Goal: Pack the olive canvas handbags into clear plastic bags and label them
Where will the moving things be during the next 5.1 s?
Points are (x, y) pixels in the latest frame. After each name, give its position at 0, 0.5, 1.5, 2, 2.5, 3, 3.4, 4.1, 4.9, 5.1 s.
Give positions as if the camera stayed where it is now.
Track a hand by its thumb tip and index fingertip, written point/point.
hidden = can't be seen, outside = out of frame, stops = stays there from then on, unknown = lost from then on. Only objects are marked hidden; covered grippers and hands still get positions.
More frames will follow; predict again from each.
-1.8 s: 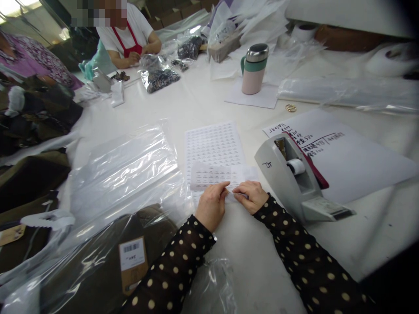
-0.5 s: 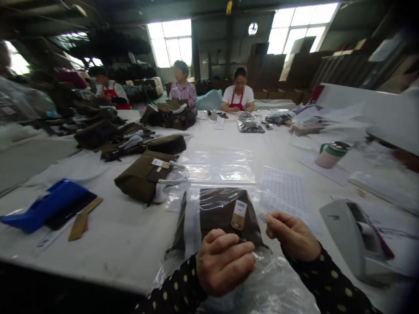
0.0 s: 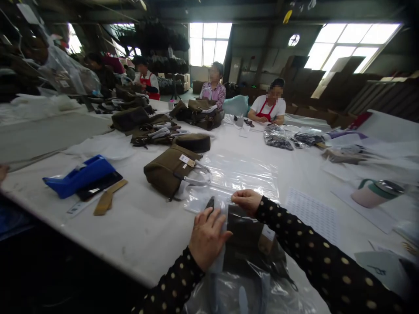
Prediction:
olive handbag in clear plastic bag: (241, 240) (241, 237) (236, 237) (236, 238) (236, 240) (242, 264) (239, 210) (251, 231) (254, 243) (255, 241)
left hand: (230, 232)/(227, 218) (229, 229)/(227, 213) (201, 252)/(190, 231) unknown
right hand: (228, 198)/(233, 201) (230, 202)/(235, 206) (230, 199)/(236, 188) unknown

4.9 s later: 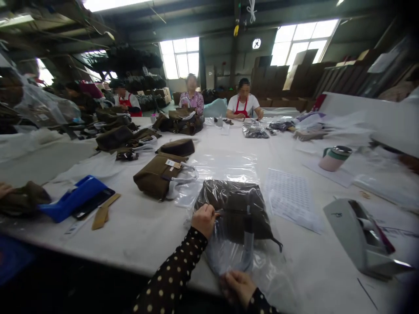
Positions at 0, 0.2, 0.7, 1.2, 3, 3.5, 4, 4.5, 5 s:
olive handbag in clear plastic bag: (232, 214) (233, 212) (235, 205) (235, 205) (235, 203) (235, 207) (235, 212) (230, 227) (232, 224)
left hand: (218, 212)/(217, 214) (224, 225)/(224, 213) (229, 223)/(228, 208) (227, 222)/(225, 208) (221, 234)/(224, 225) unknown
right hand: (226, 273)/(222, 283) (223, 275)/(221, 288) outside (417, 265)/(411, 273) unknown

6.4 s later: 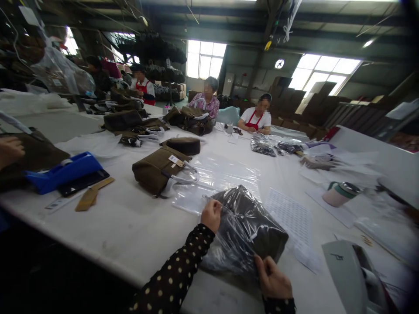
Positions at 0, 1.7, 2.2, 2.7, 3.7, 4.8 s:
olive handbag in clear plastic bag: (245, 231) (249, 231) (251, 236) (243, 235) (264, 226) hidden
piece of clear tape: hidden outside (342, 263) hidden hidden hidden
left hand: (219, 207)/(220, 212) (233, 240)/(240, 226) (235, 243)/(233, 221) (237, 247)/(235, 225) (193, 223)/(196, 221) unknown
right hand: (256, 258)/(262, 273) outside (338, 263)/(343, 276) unknown

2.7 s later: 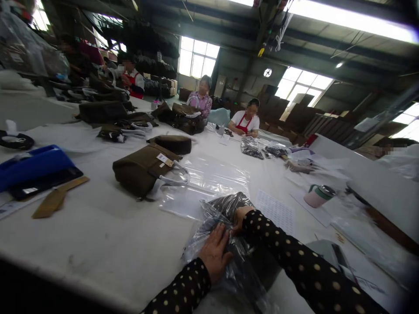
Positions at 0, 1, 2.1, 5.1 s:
olive handbag in clear plastic bag: (236, 240) (261, 232) hidden hidden
olive canvas handbag: (143, 169) (143, 169) (143, 169) outside
left hand: (229, 253)/(227, 230) (185, 231)/(188, 228) unknown

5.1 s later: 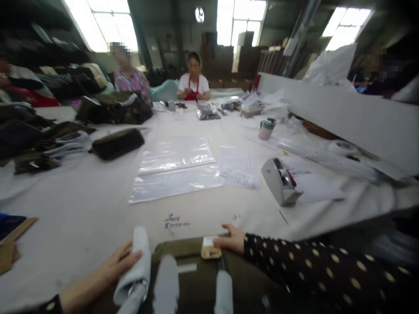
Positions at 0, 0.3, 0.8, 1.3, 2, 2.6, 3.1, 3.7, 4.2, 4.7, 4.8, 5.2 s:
olive canvas handbag: (193, 275) (190, 229) (191, 229) (188, 219) (191, 220) (197, 190) (187, 206) (191, 204) stops
left hand: (137, 246)/(139, 242) (134, 236)/(129, 210) (151, 241)/(139, 223) (173, 210)/(171, 193) (172, 208)/(171, 192) unknown
right hand: (213, 246)/(222, 228) (208, 219)/(211, 192) (209, 216)/(213, 191) (205, 204)/(208, 187) (265, 214)/(267, 225) (207, 205)/(211, 198) (194, 212)/(191, 193) (202, 172)/(203, 174) (197, 192)/(196, 184) (197, 184)/(199, 187) stops

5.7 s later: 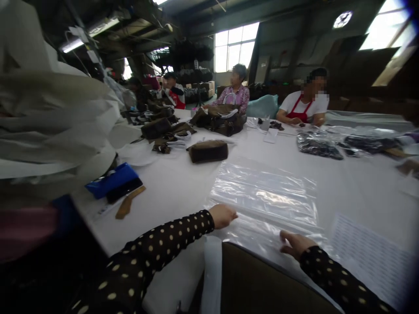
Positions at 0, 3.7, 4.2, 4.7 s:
olive canvas handbag: (262, 286) outside outside hidden
clear plastic bag: (261, 235) outside hidden hidden
left hand: (235, 219)/(231, 221) outside unknown

